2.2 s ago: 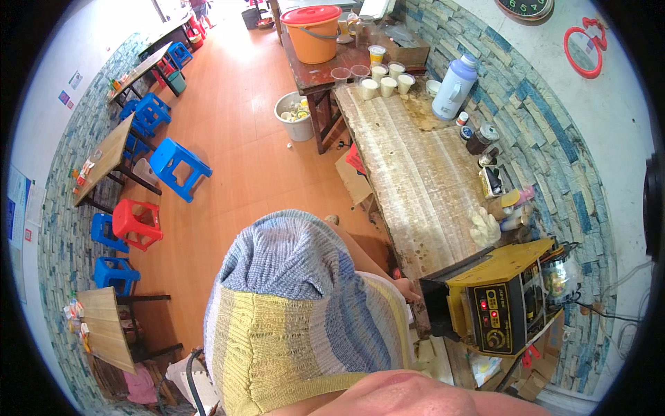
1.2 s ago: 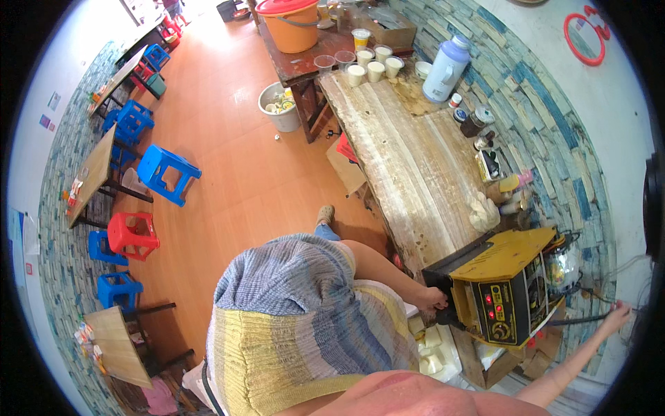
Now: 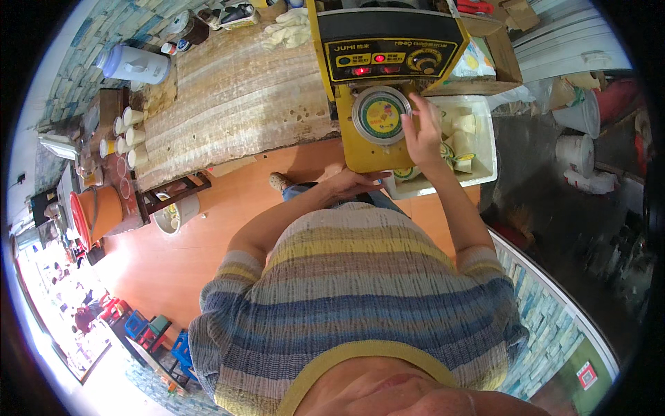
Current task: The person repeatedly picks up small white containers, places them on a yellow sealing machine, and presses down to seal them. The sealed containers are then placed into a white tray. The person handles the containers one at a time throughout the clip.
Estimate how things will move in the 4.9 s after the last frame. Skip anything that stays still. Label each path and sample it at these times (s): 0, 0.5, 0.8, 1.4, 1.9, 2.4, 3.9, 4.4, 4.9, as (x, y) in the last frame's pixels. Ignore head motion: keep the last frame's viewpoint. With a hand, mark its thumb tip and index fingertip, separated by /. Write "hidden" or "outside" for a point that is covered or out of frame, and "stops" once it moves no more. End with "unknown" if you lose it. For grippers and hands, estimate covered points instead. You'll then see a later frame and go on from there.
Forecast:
small plastic cup of white drink: (380, 114) (398, 120) (458, 128) hidden hidden hidden hidden hidden hidden
small plastic cup of white drink: (137, 158) (137, 158) (137, 158) (137, 158) (137, 158) (141, 156) (387, 108) (382, 112) (381, 114)
left hand: (374, 180)/(385, 163) (343, 116)/(365, 116) (300, 147)/(316, 147) (261, 175)/(268, 173) (221, 202)/(226, 195) (219, 210)/(221, 206) (303, 163)/(310, 159) (306, 164)/(313, 161) (309, 162)/(315, 160)
right hand: (404, 113)/(411, 95) (406, 124)/(425, 103) (470, 128)/(464, 129) (485, 116)/(486, 103) (141, 159)/(129, 152) (148, 156)/(129, 156) (384, 127)/(388, 85) (377, 128)/(385, 84) (374, 130)/(388, 92)

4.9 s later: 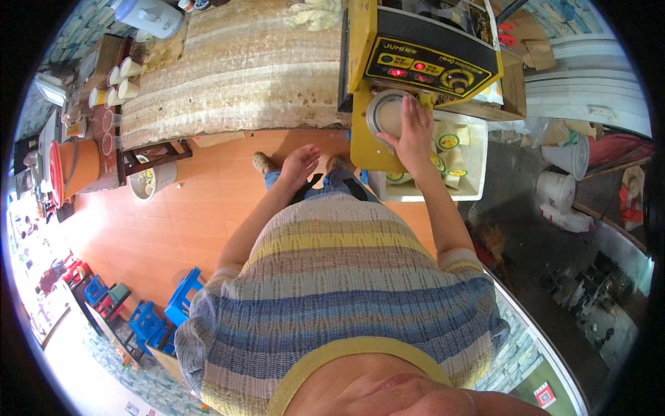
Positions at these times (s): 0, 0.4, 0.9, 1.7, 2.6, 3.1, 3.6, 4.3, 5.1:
small plastic cup of white drink: (391, 116) (395, 117) (395, 117) (395, 117) (395, 117) (391, 105) (392, 90) hidden hidden
yellow sliding cup holder tray with metal ring: (387, 128) (387, 128) (387, 128) (387, 128) (392, 129) (393, 121) (394, 105) (393, 100) (394, 94)
left hand: (305, 148)/(311, 147) (296, 147)/(302, 145) (284, 155)/(291, 153) (295, 145)/(302, 143) (365, 174)/(370, 170) (375, 162)/(377, 158) (380, 129)/(382, 125) (379, 118)/(381, 117) (381, 102)/(381, 104)
right hand: (384, 131)/(408, 98) outside outside outside (470, 130)/(473, 120) (406, 161)/(406, 155) (405, 132)/(407, 126) (406, 121)/(407, 115) (407, 105)/(408, 99)

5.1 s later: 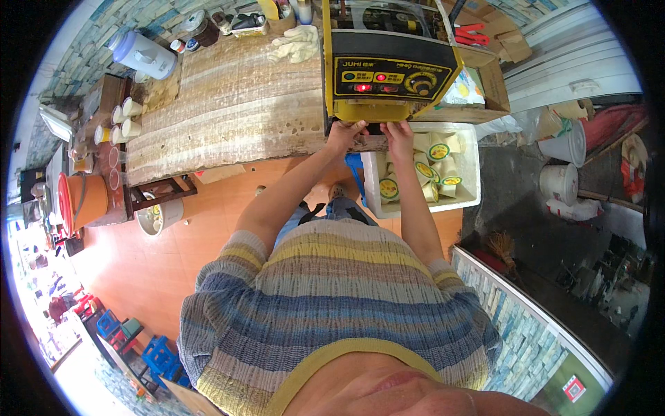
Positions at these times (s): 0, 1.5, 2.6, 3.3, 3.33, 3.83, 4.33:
small plastic cup of white drink: hidden hidden hidden hidden hidden (372, 111) (372, 132)
yellow sliding cup holder tray with metal ring: (372, 111) (371, 114) (371, 114) (376, 111) (375, 110) (373, 123) (372, 143)
black sealing machine lever: (457, 10) (503, 26) hidden outside outside outside outside
left hand: (364, 122)/(365, 124) (348, 141)/(354, 150) (349, 148)/(352, 152) (360, 120)/(362, 113) (361, 120)/(362, 112) (359, 159)/(358, 138) (351, 182)/(366, 176)
right hand: (389, 121)/(390, 116) (565, 12)/(553, 9) (534, 182)/(524, 162) unknown

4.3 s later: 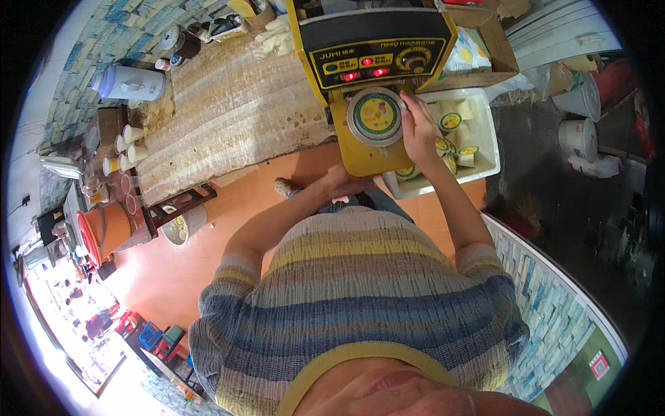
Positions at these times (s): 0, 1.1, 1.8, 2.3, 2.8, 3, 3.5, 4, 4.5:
small plastic cup of white drink: (376, 114) (483, 147) hidden hidden hidden hidden hidden hidden hidden
small plastic cup of white drink: (136, 153) (136, 153) (136, 153) (137, 147) (143, 149) (166, 151) (345, 128) (375, 115) (377, 116)
left hand: (363, 168)/(377, 159) (298, 167)/(302, 164) (238, 215)/(239, 209) (231, 227)/(232, 223) (235, 200)/(238, 196) (248, 184)/(250, 182) (303, 164)/(309, 160) (323, 169)/(329, 166) (377, 177)/(379, 172)
right hand: (403, 112)/(403, 96) (494, 141)/(497, 141) (147, 147)/(142, 125) (143, 150)/(132, 129) (156, 142)/(131, 124) (187, 147)/(156, 121) (352, 150)/(347, 92) (378, 132)/(381, 87) (376, 134)/(390, 89)

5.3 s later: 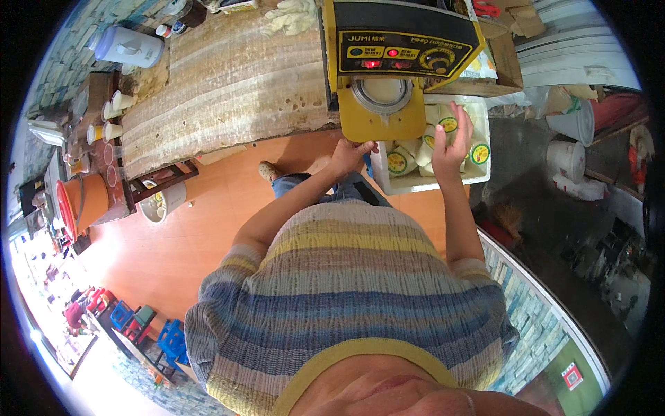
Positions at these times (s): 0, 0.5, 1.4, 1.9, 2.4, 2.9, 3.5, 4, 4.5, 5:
small plastic cup of white drink: (381, 89) hidden hidden hidden hidden hidden hidden (380, 85) (382, 107) (451, 154)
yellow sliding cup holder tray with metal ring: (381, 106) (379, 92) (381, 84) (381, 84) (381, 84) (381, 84) (377, 86) (381, 102) (381, 120) (383, 120)
black sealing machine lever: hidden hidden outside (521, 118) (525, 119) (524, 96) outside hidden hidden hidden
left hand: (372, 142)/(375, 141) (368, 107)/(373, 111) (390, 102)/(395, 114) (341, 128)/(348, 133) (339, 138)/(346, 142) (351, 129)/(358, 131) (365, 97)/(363, 88) (367, 137)/(369, 120) (360, 131)/(374, 130) (317, 131)/(333, 133)
right hand: (440, 123)/(458, 106) (457, 108)/(477, 90) unknown

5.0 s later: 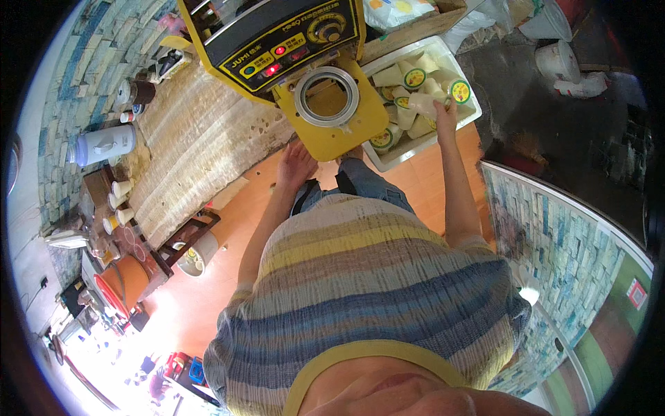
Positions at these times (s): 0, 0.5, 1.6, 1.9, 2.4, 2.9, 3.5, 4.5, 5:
small plastic cup of white drink: (122, 188) (122, 188) (123, 185) (122, 186) (141, 201) (252, 146) (336, 87) (327, 93) (336, 94)
left hand: (288, 144)/(304, 138) (274, 165)/(279, 160) (236, 250)/(237, 243) (219, 241)/(221, 234) (130, 198)/(137, 189) (223, 131)/(245, 129) (280, 153)/(290, 147) (297, 164)/(301, 157) (290, 165)/(294, 158)
right hand: (430, 99)/(441, 93) (383, 123)/(382, 115) (127, 193)/(113, 172) (128, 191)/(110, 177) (151, 205)/(117, 196) (255, 177)/(206, 132) (337, 111)/(328, 54) (327, 116)/(319, 72) outside

